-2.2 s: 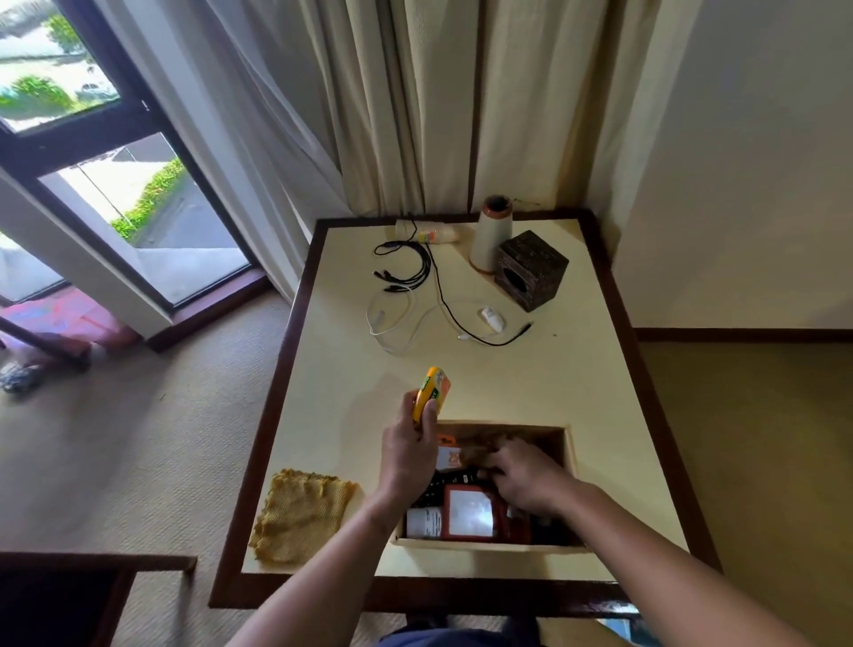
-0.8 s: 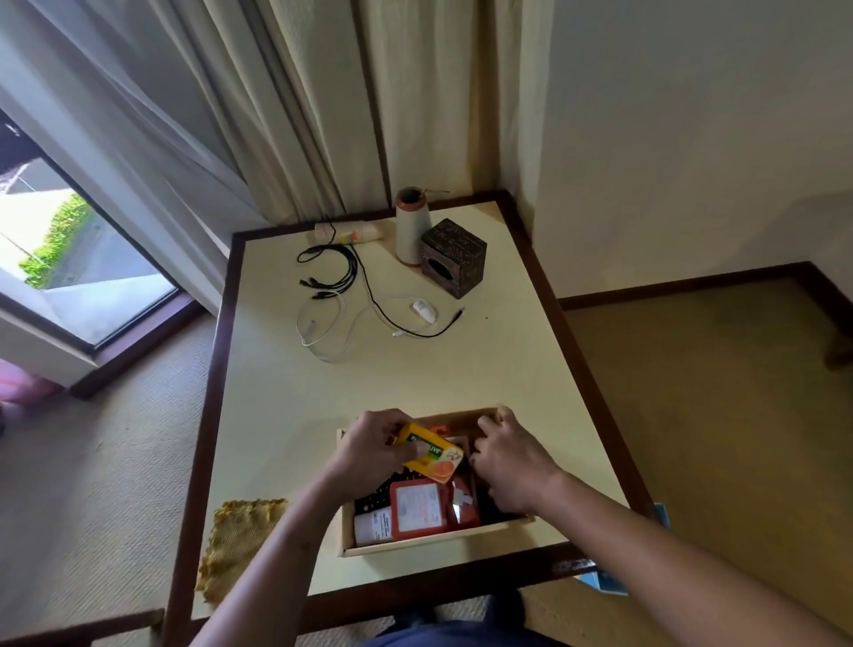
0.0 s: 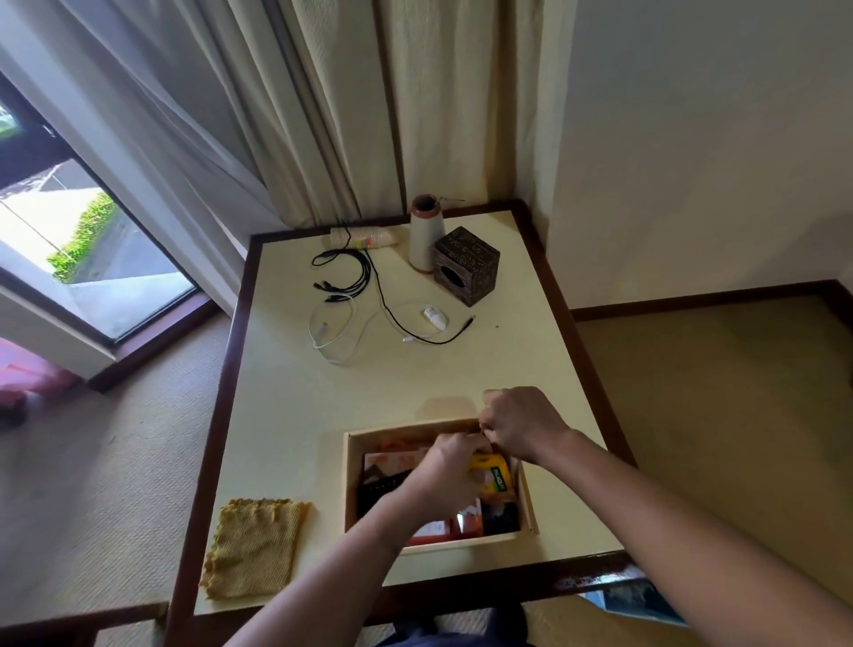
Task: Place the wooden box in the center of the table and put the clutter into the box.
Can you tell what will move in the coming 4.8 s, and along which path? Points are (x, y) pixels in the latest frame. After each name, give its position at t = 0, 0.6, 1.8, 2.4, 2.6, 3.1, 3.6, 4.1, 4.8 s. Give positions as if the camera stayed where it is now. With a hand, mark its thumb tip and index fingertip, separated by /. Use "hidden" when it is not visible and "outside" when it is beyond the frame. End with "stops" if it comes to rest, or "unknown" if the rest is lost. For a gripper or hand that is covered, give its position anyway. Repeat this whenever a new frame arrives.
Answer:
yellow packet: (490, 475) (491, 511) hidden hidden hidden (490, 495) stops
stack of disposable cups: (363, 237) (363, 237) (363, 237) (363, 245) (373, 212) (374, 275) (429, 460) (428, 446) (414, 448)
small white bottle: (436, 317) (436, 317) (426, 312) (421, 309) (413, 295) (442, 350) (494, 446) hidden hidden
left hand: (477, 473)/(489, 467) (489, 471)/(492, 468) (343, 255)/(351, 253) (368, 252)/(371, 231) (375, 224)/(366, 205) (396, 294)/(365, 254) (425, 477)/(432, 432) (420, 476)/(422, 426) (379, 481)/(384, 439)
right hand: (485, 420)/(494, 427) (495, 431)/(490, 432) (419, 317)/(428, 305) (418, 316)/(418, 310) (402, 290)/(403, 284) (440, 344)/(431, 340) (491, 445)/(482, 435) (495, 468)/(494, 478) (448, 459)/(454, 457)

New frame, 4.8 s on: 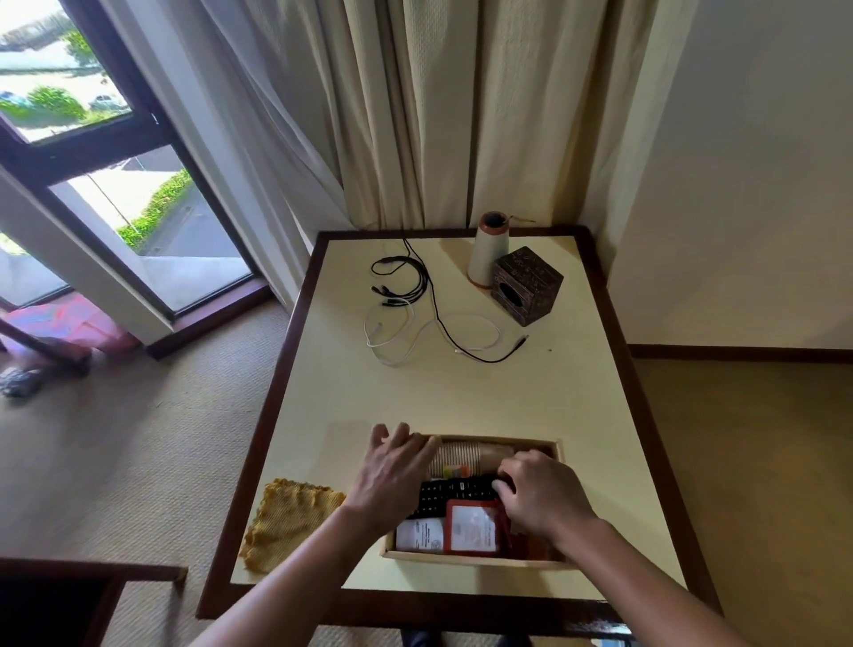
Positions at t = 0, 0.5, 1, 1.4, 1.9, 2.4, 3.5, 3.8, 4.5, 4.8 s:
white cable: (411, 334) (411, 334) (411, 334) (404, 335) (477, 264) (457, 249) (462, 247) (445, 179) (464, 211) (459, 180)
left hand: (422, 486)/(432, 445) (434, 476)/(438, 459) (463, 433)/(454, 424) (460, 438)/(446, 443) (427, 354)/(442, 362) (446, 164)/(464, 203) (461, 195)/(495, 193) (450, 211)/(473, 210) (442, 142)/(469, 142) (481, 226)/(485, 217)
right hand: (496, 475)/(500, 475) (501, 460)/(511, 482) (501, 352)/(491, 363) (497, 343)/(495, 342) (523, 214)/(511, 201) (481, 196)/(468, 197) (458, 297)/(443, 299) (476, 287)/(452, 281) (475, 294)/(456, 298) (467, 295)/(444, 292)

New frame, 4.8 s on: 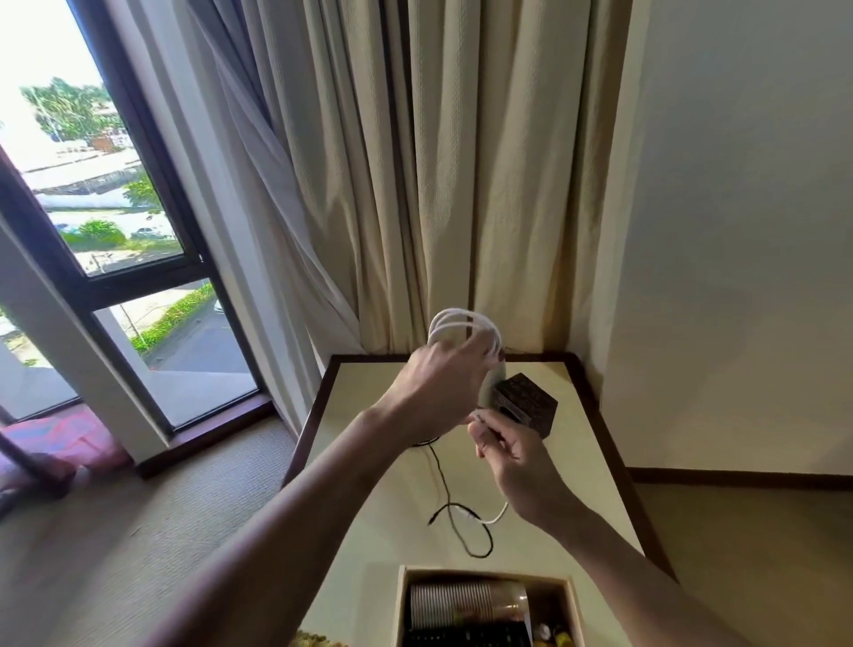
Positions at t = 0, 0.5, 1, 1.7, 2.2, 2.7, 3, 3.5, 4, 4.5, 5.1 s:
white cable: (465, 334) (467, 425) (454, 355) (483, 434) (473, 436) (492, 444) (479, 466) (481, 472) (505, 500) (488, 613) outside
left hand: (483, 369)/(486, 362) (466, 404)/(468, 436) (475, 359)/(471, 376) (474, 400)/(497, 423) (454, 407)/(464, 410) (474, 408)/(487, 414) (472, 419)/(488, 429) (472, 435)/(483, 439) (485, 460)/(499, 465) (455, 536)/(458, 546) (427, 552)/(432, 577)
right hand: (473, 426)/(454, 423) (485, 419)/(468, 417) (457, 461)/(448, 455) (498, 393)/(500, 398) (482, 412)/(482, 402) (495, 422)/(509, 401) (510, 427)/(489, 432) (512, 430)/(504, 434) (504, 474)/(511, 468) (499, 576)/(503, 590) (470, 645)/outside

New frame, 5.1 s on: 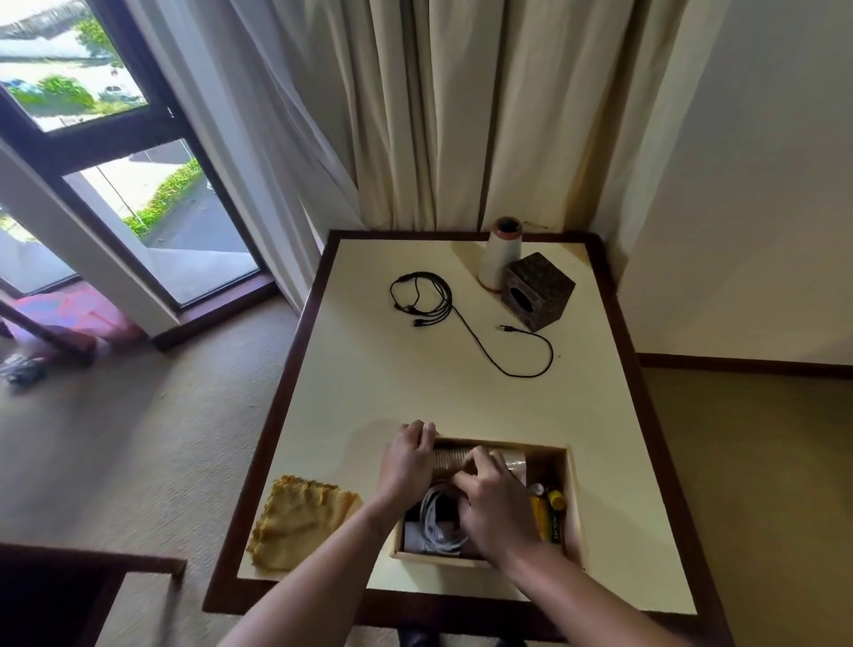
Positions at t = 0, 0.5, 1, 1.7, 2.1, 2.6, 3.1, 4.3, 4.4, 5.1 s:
white cable: (444, 519) (457, 506) stops
black multi-head cable: (426, 299) (426, 299) (424, 295) (420, 300) (467, 335) (476, 349) (509, 362) (511, 315) (510, 328) (489, 286)
left hand: (430, 422)/(435, 443) (429, 422)/(435, 441) (429, 426)/(434, 444) (499, 422)/(483, 377) (487, 354)/(483, 391) (483, 255)/(509, 268) (506, 289)/(519, 311) (493, 298)/(489, 316) (495, 306)/(493, 343) (501, 316)/(486, 328)
right hand: (468, 498)/(461, 501) (478, 441)/(479, 455) (521, 380)/(523, 366) (515, 337)/(510, 336) (577, 291)/(547, 273) (494, 341)/(477, 360) (526, 307)/(509, 324) (531, 321)/(521, 344) (563, 292)/(552, 321) (484, 347)/(472, 369)

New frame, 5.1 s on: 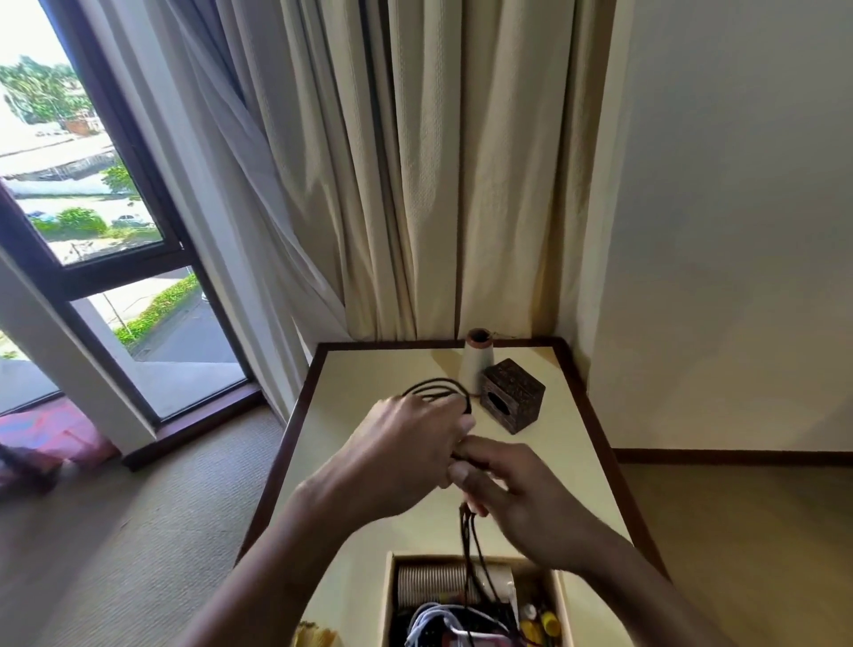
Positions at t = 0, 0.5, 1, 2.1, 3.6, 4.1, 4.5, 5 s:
black multi-head cable: (446, 407) (446, 418) (430, 389) (487, 455) (489, 441) (490, 435) (485, 437) (484, 442)
left hand: (465, 428)/(452, 439) (433, 390)/(447, 417) (464, 420)/(462, 406) (456, 389)/(470, 444) (459, 394)/(458, 428) (466, 385)/(468, 424) (469, 383)/(464, 426) (467, 383)/(473, 426)
right hand: (449, 458)/(440, 480) (483, 391)/(463, 396) (445, 467)/(432, 476) (485, 421)/(469, 404) (509, 419)/(491, 424) (508, 410)/(493, 410) (516, 432)/(503, 422) (493, 438)/(485, 430)

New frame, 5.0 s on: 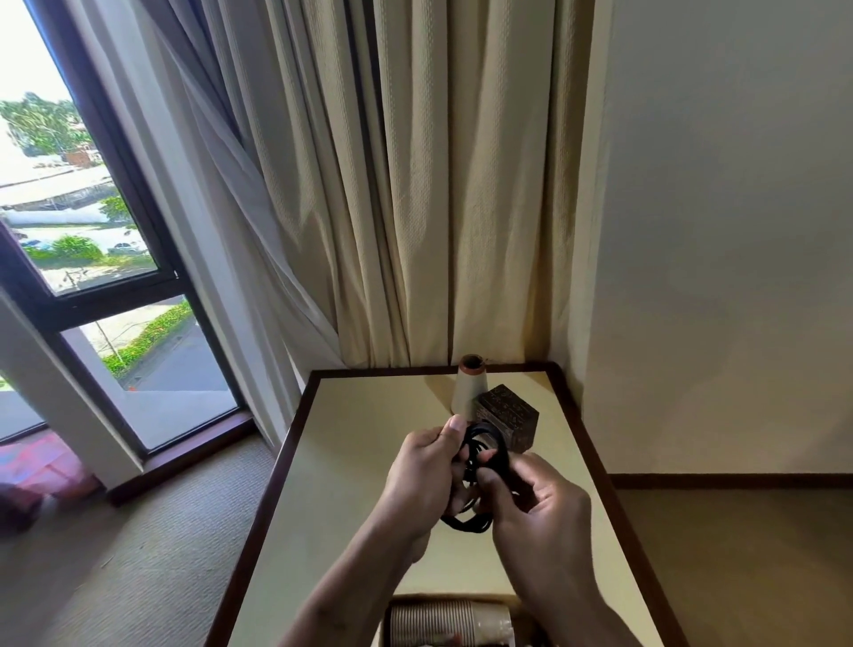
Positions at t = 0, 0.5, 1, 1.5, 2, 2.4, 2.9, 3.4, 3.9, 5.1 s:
black multi-head cable: (475, 476) (461, 478) (480, 488) (471, 467) (463, 472) (462, 475) (469, 482) (474, 523) outside outside
left hand: (457, 415)/(463, 459) (454, 416)/(453, 454) (464, 424)/(466, 457) (450, 413)/(444, 440) (451, 427)/(440, 446) (449, 425)/(441, 449) (464, 427)/(452, 459) (454, 477)/(460, 503) (492, 617)/(487, 646) outside
right hand: (484, 471)/(475, 464) (460, 481)/(467, 484) (486, 468)/(495, 454) (485, 501)/(486, 473) (466, 477)/(452, 464) (458, 494)/(447, 471) (484, 486)/(456, 486) (484, 486)/(477, 505) (508, 638)/outside outside

